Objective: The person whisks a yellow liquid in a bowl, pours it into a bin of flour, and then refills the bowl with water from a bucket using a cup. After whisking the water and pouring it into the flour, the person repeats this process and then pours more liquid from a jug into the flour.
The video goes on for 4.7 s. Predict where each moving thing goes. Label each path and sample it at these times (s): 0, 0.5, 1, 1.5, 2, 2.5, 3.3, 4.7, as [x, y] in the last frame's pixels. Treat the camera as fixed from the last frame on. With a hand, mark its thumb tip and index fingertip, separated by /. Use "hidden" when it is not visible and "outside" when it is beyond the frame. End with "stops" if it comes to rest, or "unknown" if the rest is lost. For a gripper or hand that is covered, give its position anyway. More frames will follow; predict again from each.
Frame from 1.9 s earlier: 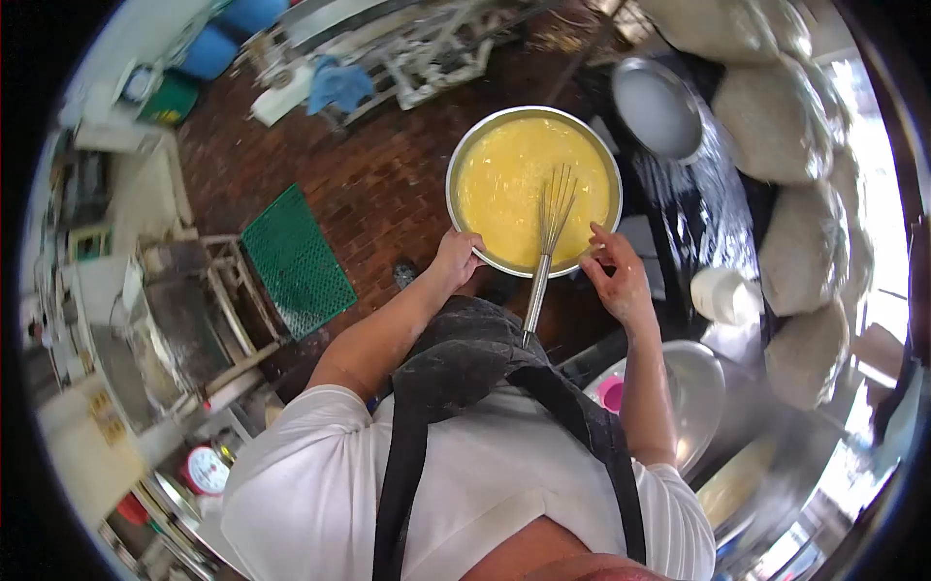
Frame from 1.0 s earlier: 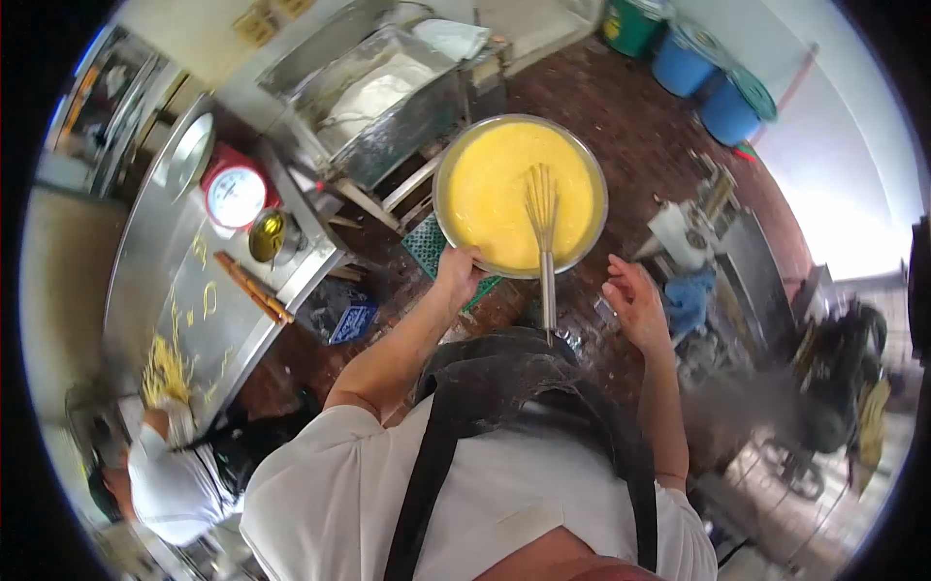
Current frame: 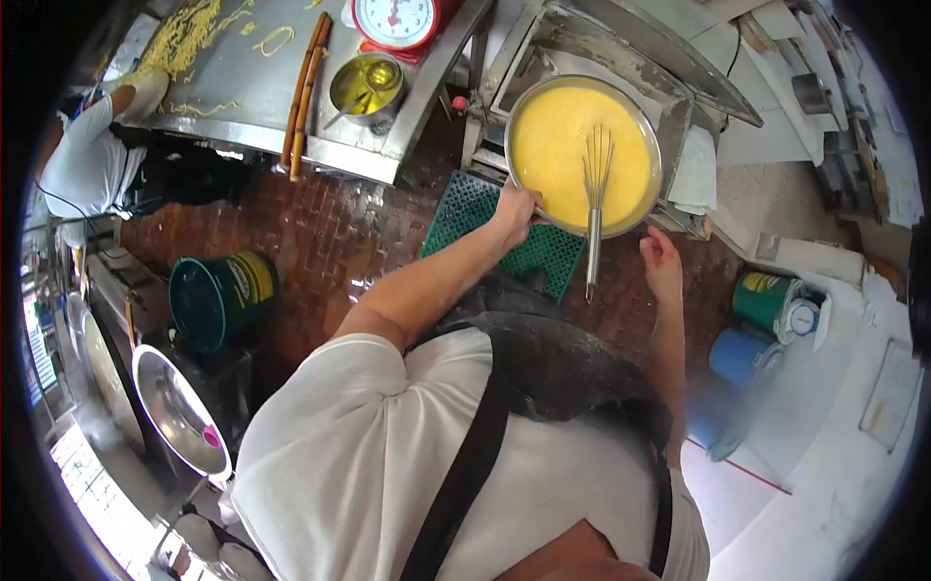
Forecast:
large steel mixing bowl: [583, 155] [600, 146] [596, 141] [586, 140] [579, 140] [579, 136] [581, 126] [584, 123]
metal whisk: [595, 208] [614, 190] [610, 181] [599, 180] [594, 180] [594, 177] [603, 168] [637, 167]
left hand: [543, 195]/[540, 172] [568, 193]/[566, 182] [577, 195]/[569, 179] [567, 196]/[562, 181] [559, 195]/[552, 179] [555, 186]/[548, 170] [557, 174]/[545, 154] [553, 164]/[547, 150]
right hand: [644, 237]/[651, 225] [689, 217]/[697, 208] [706, 221]/[714, 217] [706, 214]/[710, 219] [648, 217]/[642, 206] [630, 192]/[628, 183] [632, 189]/[634, 180] [668, 190]/[664, 166]

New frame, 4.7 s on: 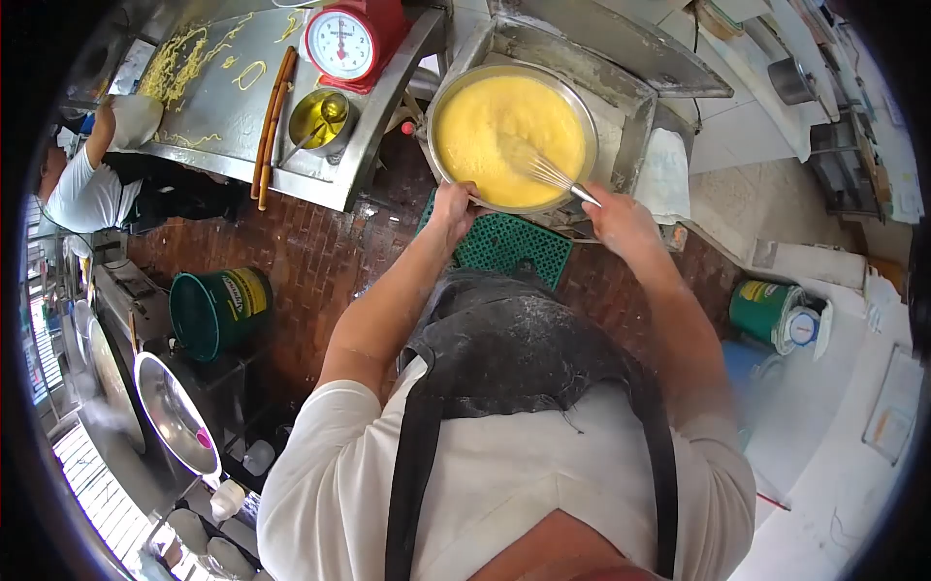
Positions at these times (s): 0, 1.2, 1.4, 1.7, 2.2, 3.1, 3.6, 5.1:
large steel mixing bowl: [512, 139] [510, 136] [511, 136] [512, 134] [499, 113] [506, 95] [512, 74] [441, 145]
metal whisk: [560, 180] [564, 158] [568, 158] [554, 176] [600, 152] [643, 178] [645, 183] [632, 194]
left hand: [479, 185]/[478, 170] [476, 180]/[478, 165] [475, 179]/[476, 164] [476, 179]/[476, 163] [478, 155]/[465, 132] [481, 132]/[466, 109] [482, 107]/[470, 81] [436, 209]/[418, 193]
right hand: [596, 202]/[593, 176] [594, 185]/[592, 167] [588, 188]/[583, 173] [587, 192]/[580, 175] [621, 193]/[621, 180] [648, 219]/[656, 206] [650, 226]/[656, 214] [641, 233]/[646, 211]

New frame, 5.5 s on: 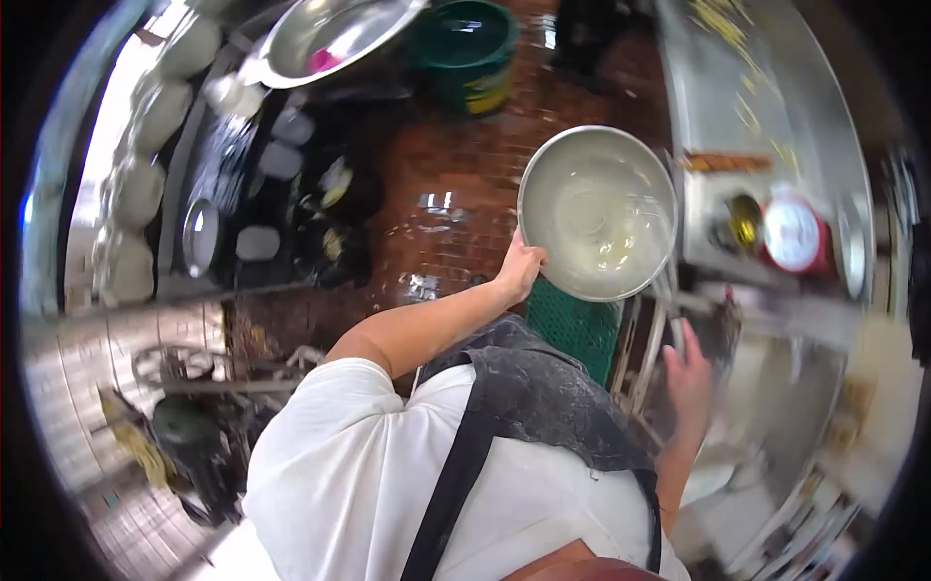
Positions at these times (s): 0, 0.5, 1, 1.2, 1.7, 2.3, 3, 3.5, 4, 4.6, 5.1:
large steel mixing bowl: [598, 214] [310, 188] [309, 204] [322, 187] [394, 172] [409, 148] [401, 141] [386, 152] [389, 156] [393, 151] [394, 148]
metal whisk: [666, 283] [334, 191] [335, 195] [349, 173] [421, 159] [431, 135] [422, 129] [408, 141] [411, 143] [415, 140] [417, 137]
pink plastic cup: [323, 62] [323, 62] [322, 64] [311, 47] [443, 52] [459, 64] [405, 61] [396, 99] [408, 96] [459, 60] [435, 55]
left hand: [546, 255]/[544, 223] [324, 235]/[320, 230] [343, 217]/[339, 221] [356, 196]/[352, 205] [434, 179]/[430, 185] [445, 152]/[443, 154] [431, 148]/[423, 160] [418, 161]/[410, 172] [421, 163]/[413, 174] [426, 161]/[422, 163] [426, 158]/[421, 163]
right hand: [671, 347]/[686, 319] [336, 125]/[330, 108] [333, 62]/[327, 57] [313, 43]/[323, 38] [437, 55]/[438, 47] [462, 64]/[462, 62] [419, 58]/[414, 53] [394, 106]/[390, 98] [388, 107]/[404, 95] [461, 64]/[459, 62] [445, 56]/[443, 53]

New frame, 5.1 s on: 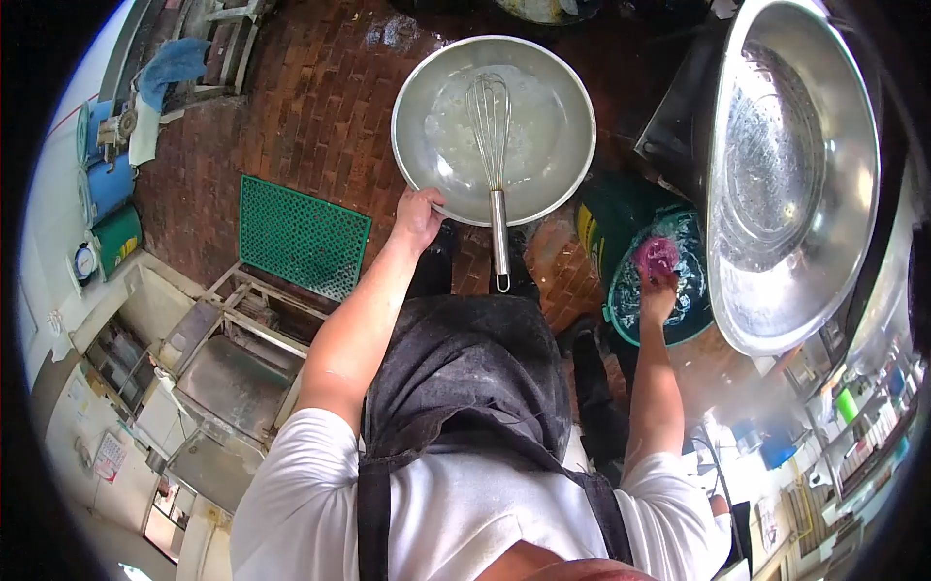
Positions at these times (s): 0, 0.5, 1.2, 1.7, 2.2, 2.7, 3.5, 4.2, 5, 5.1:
large steel mixing bowl: [493, 131] [485, 117] [469, 123] [476, 130] [480, 148] [456, 158] [229, 122] [165, 31] [123, 118] [115, 138]
metal whisk: [496, 182] [490, 170] [469, 160] [472, 184] [478, 201] [462, 218] [264, 194] [190, 67] [151, 140] [147, 155]
pink plastic cup: [656, 257] [605, 223] [480, 221] [663, 285] [654, 266] [660, 311] hidden hidden hidden hidden
left hand: [439, 192]/[438, 175] [431, 185]/[430, 162] [417, 193]/[419, 171] [422, 198]/[423, 177] [427, 214]/[428, 196] [402, 236]/[400, 219] [212, 236]/[211, 177] [158, 149]/[162, 120] [135, 211]/[138, 194] [129, 226]/[133, 208]
right hand: [645, 268]/[652, 266] [604, 253]/[627, 243] [494, 156]/[519, 190] [651, 283]/[669, 270] [648, 259]/[652, 250] [643, 311]/[666, 301] [217, 194]/[237, 131] unknown

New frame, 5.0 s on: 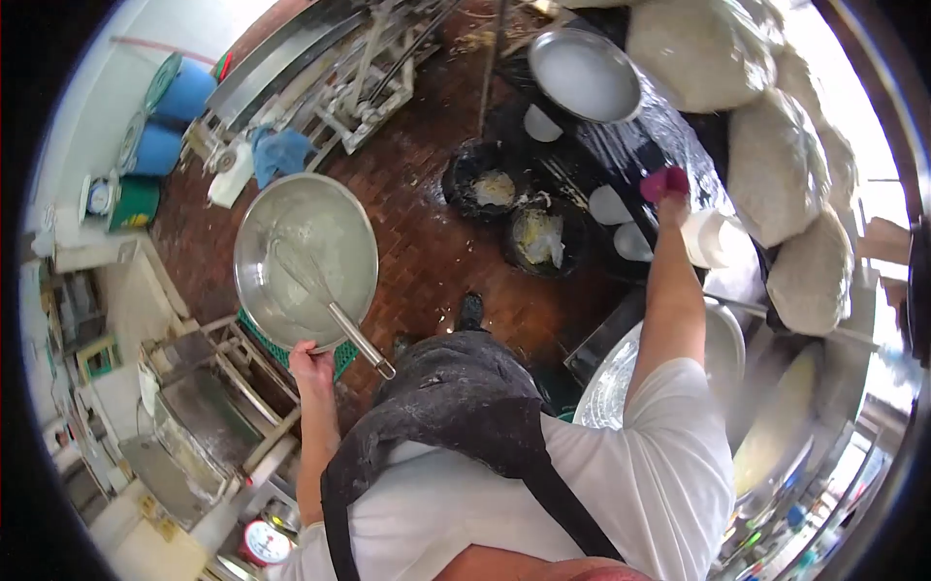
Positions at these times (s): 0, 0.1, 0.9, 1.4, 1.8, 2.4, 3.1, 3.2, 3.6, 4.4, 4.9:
large steel mixing bowl: [305, 263] [294, 272] [186, 409] [171, 468] [181, 482] [162, 486] [198, 475] [220, 456] [273, 345] [483, 250] [572, 212]
metal whisk: [329, 302] [326, 312] [175, 427] [160, 453] [154, 454] [152, 422] [152, 419] [168, 424] [237, 370] [456, 284] [550, 237]
left hand: [311, 339]/[309, 326] [304, 345]/[301, 330] [217, 430]/[214, 425] [181, 468]/[185, 473] [182, 482]/[197, 493] [167, 489]/[169, 503] [191, 459]/[201, 470] [209, 428]/[221, 441] [249, 303]/[272, 302] [418, 230]/[438, 220] [515, 193]/[528, 179]
right hand: [658, 182]/[666, 191] [660, 189]/[665, 194] [193, 431]/[177, 416] [159, 435]/[155, 435] [150, 439]/[152, 439] [148, 403]/[153, 400] [142, 398]/[145, 396] [153, 404]/[157, 400] [209, 372]/[217, 380] [422, 317]/[446, 316] [667, 194]/[696, 194]

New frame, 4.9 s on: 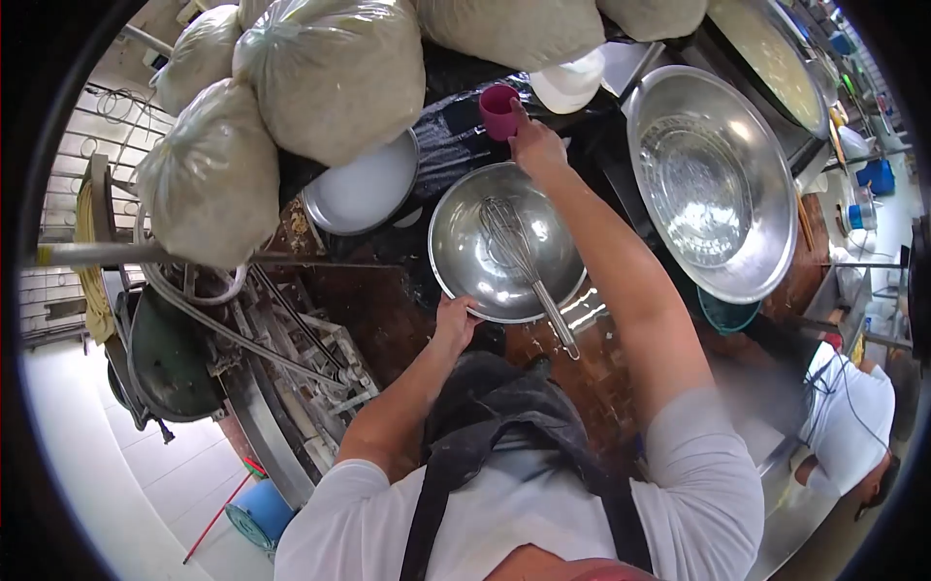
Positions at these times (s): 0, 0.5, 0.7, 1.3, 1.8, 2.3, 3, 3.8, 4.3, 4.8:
large steel mixing bowl: [509, 243] [489, 164] [486, 150] [487, 117] stops
metal whisk: [529, 273] [514, 187] [512, 164] [511, 133] [507, 148] [583, 229] outside outside outside outside
pink plastic cup: [500, 112] [526, 110] [523, 114] [493, 106] stops
shallow steel bowl: [361, 180] [361, 180] [361, 180] [361, 180] [365, 191] [391, 219] [623, 500] outside outside outside
left hand: [475, 298]/[463, 277] [465, 216]/[453, 201] [467, 193]/[455, 181] [412, 190]/[426, 193] [373, 215]/[369, 207] [374, 278]/[370, 269] [571, 498]/[578, 496] outside outside outside
right hand: [513, 135]/[518, 98] [524, 97]/[532, 88] [525, 104]/[529, 95] [533, 146]/[544, 131] [530, 175]/[534, 181] [593, 267]/[598, 275] outside outside outside outside

